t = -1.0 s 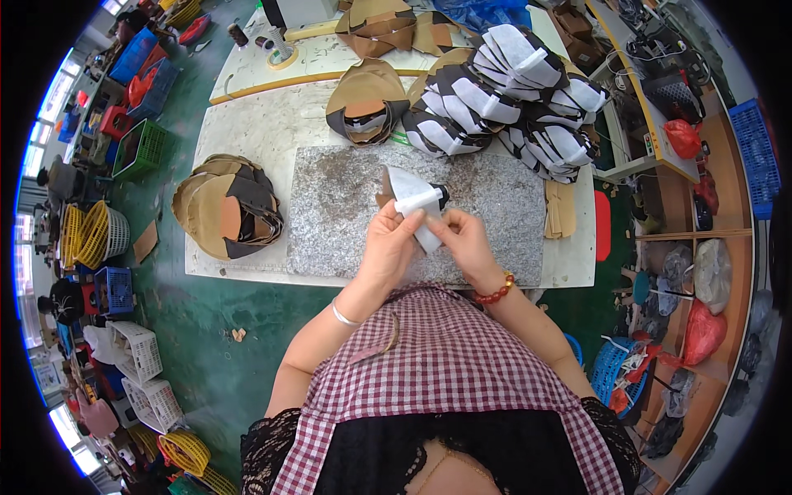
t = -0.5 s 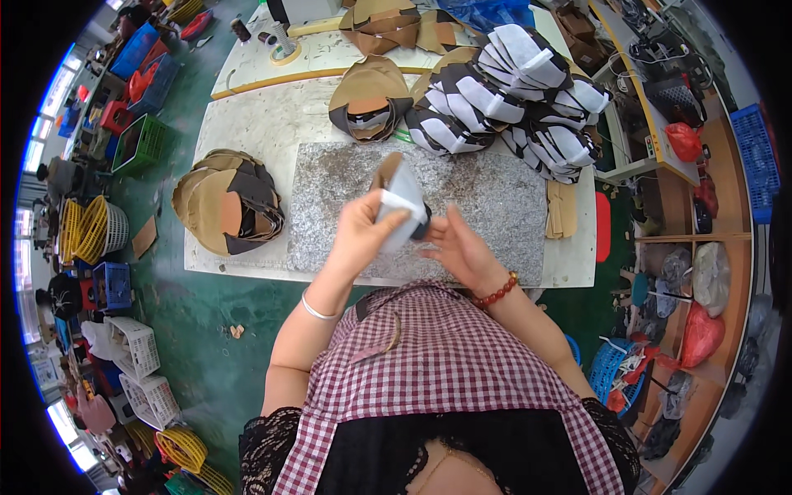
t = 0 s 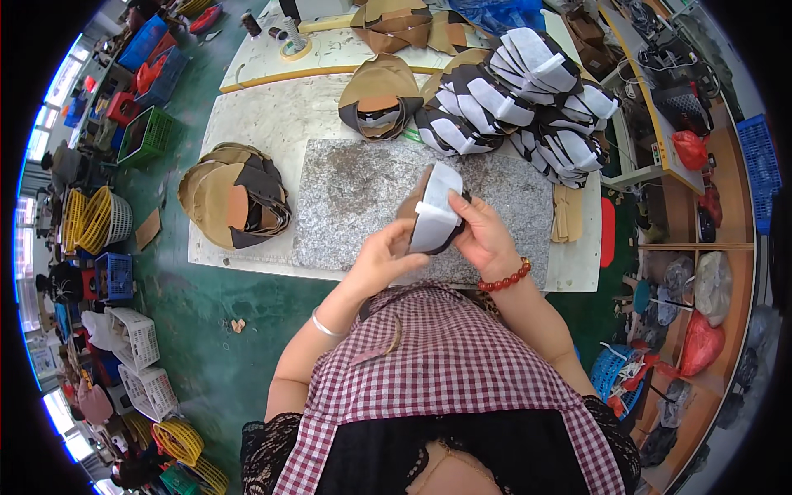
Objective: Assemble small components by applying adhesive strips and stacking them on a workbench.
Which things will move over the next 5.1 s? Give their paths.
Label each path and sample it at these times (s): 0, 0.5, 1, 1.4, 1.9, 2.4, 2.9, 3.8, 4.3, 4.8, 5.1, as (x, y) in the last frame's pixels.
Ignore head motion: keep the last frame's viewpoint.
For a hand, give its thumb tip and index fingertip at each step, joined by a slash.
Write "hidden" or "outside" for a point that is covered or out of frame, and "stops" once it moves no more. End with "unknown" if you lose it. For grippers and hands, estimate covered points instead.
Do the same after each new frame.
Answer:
tan and black shoe upper with white lining: (434, 210) (426, 220) (382, 52) (380, 98) stops
bunch of tan adhesive strips: (567, 213) (567, 213) (567, 213) (567, 213) (575, 224) (465, 208) (432, 244) (416, 231) (420, 234) (424, 238) (421, 231)
tan adhesive strip: hidden hidden hidden hidden hidden hidden (486, 220) (501, 233) (501, 233) hidden hidden
tan adhesive strip: hidden hidden hidden hidden hidden hidden hidden (430, 222) (482, 211) (480, 211) hidden
tan adhesive strip: hidden hidden hidden hidden hidden hidden hidden hidden (424, 228) (448, 223) (480, 221)
left hand: (429, 246)/(430, 229) (425, 227)/(432, 223) (371, 248)/(362, 228) (366, 250)/(362, 233) (431, 253)/(433, 234) (464, 235)/(466, 217) (436, 245)/(442, 244) (432, 241)/(432, 232) stops
right hand: (456, 192)/(445, 189) (433, 209)/(428, 207) (371, 83)/(389, 80) (478, 192)/(481, 181) (576, 240)/(574, 240) (473, 236)/(474, 241) (473, 240)/(465, 244) (451, 248)/(451, 251) (492, 233)/(494, 244) (460, 240)/(462, 240) (502, 231)/(509, 228)

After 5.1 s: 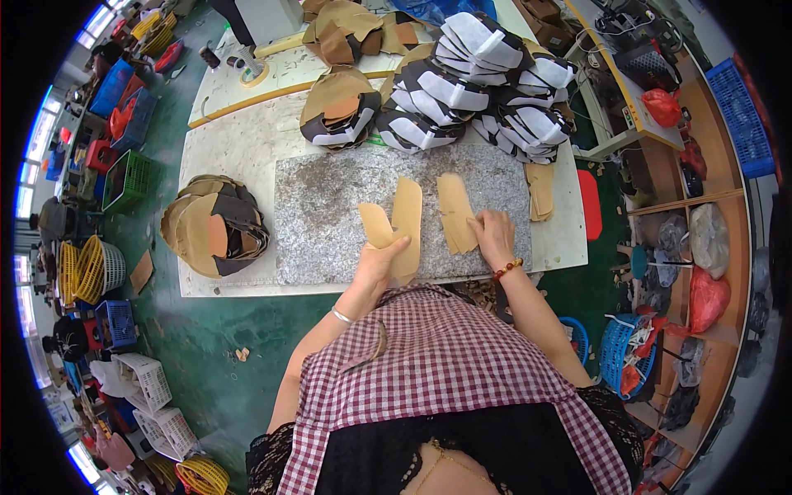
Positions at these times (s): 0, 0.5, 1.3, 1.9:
tan adhesive strip: (407, 220) (452, 212) (447, 214) hidden
right hand: (479, 220)/(486, 215) (463, 222)/(468, 212) (467, 221)/(476, 211) (443, 235)/(447, 235)

